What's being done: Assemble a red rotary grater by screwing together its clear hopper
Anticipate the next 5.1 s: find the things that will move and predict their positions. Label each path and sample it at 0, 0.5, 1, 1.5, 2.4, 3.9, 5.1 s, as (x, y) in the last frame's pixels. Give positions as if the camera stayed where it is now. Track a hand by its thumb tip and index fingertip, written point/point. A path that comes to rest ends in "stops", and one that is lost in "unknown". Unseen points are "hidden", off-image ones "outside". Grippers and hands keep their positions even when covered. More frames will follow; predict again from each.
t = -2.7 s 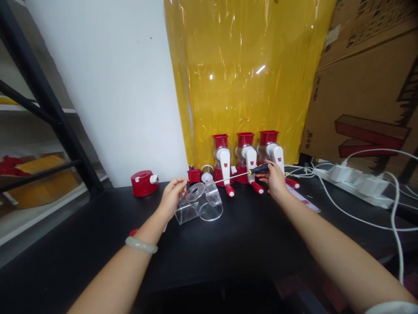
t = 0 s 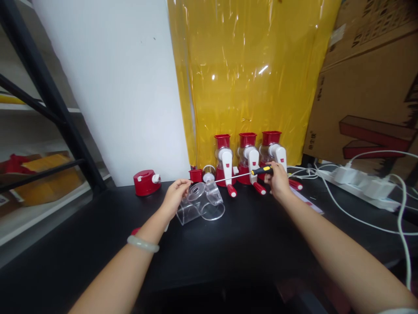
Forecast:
left hand: (193, 183)/(190, 184) (195, 184)/(193, 186) (200, 186)/(198, 187) (208, 200)/(202, 185) (205, 197)/(203, 181) (206, 196)/(201, 197) (206, 196)/(202, 195)

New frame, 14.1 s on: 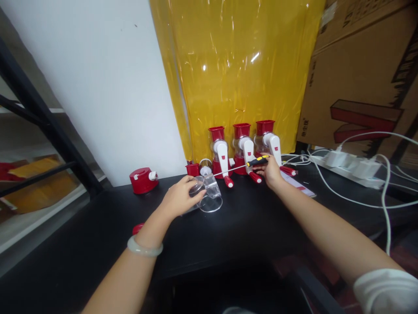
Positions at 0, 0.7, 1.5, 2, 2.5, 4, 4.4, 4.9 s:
clear plastic hopper: (204, 194) (204, 193) (200, 183) (198, 178) (204, 179) stops
black and yellow screwdriver: (245, 166) (246, 165) (240, 174) (234, 179) (241, 171) (248, 164) stops
small metal screw: hidden hidden (204, 204) (205, 206) (208, 192) hidden hidden hidden
right hand: (265, 157)/(262, 154) (267, 149)/(266, 157) (256, 152)/(257, 157) (249, 158)/(251, 160) (261, 151)/(260, 155) (276, 146)/(272, 152) stops

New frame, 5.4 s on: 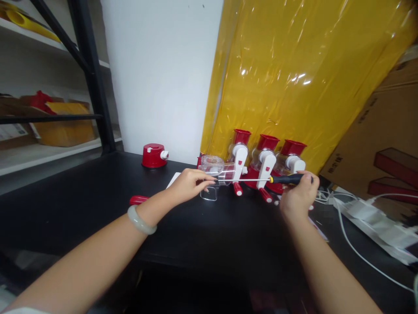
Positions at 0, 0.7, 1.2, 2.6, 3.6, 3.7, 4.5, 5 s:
clear plastic hopper: (214, 175) (213, 175) (211, 174) (214, 179) (213, 180) (212, 179) (209, 180) (208, 182)
black and yellow screwdriver: (271, 177) (275, 174) (285, 173) (278, 179) (270, 179) (268, 178) (260, 178) (260, 178)
left hand: (213, 182)/(217, 183) (210, 181)/(197, 151) (210, 179)/(204, 159) (213, 191)/(216, 160) (211, 192)/(214, 162) (210, 191)/(214, 162) (206, 186)/(209, 163) (206, 186)/(208, 163)

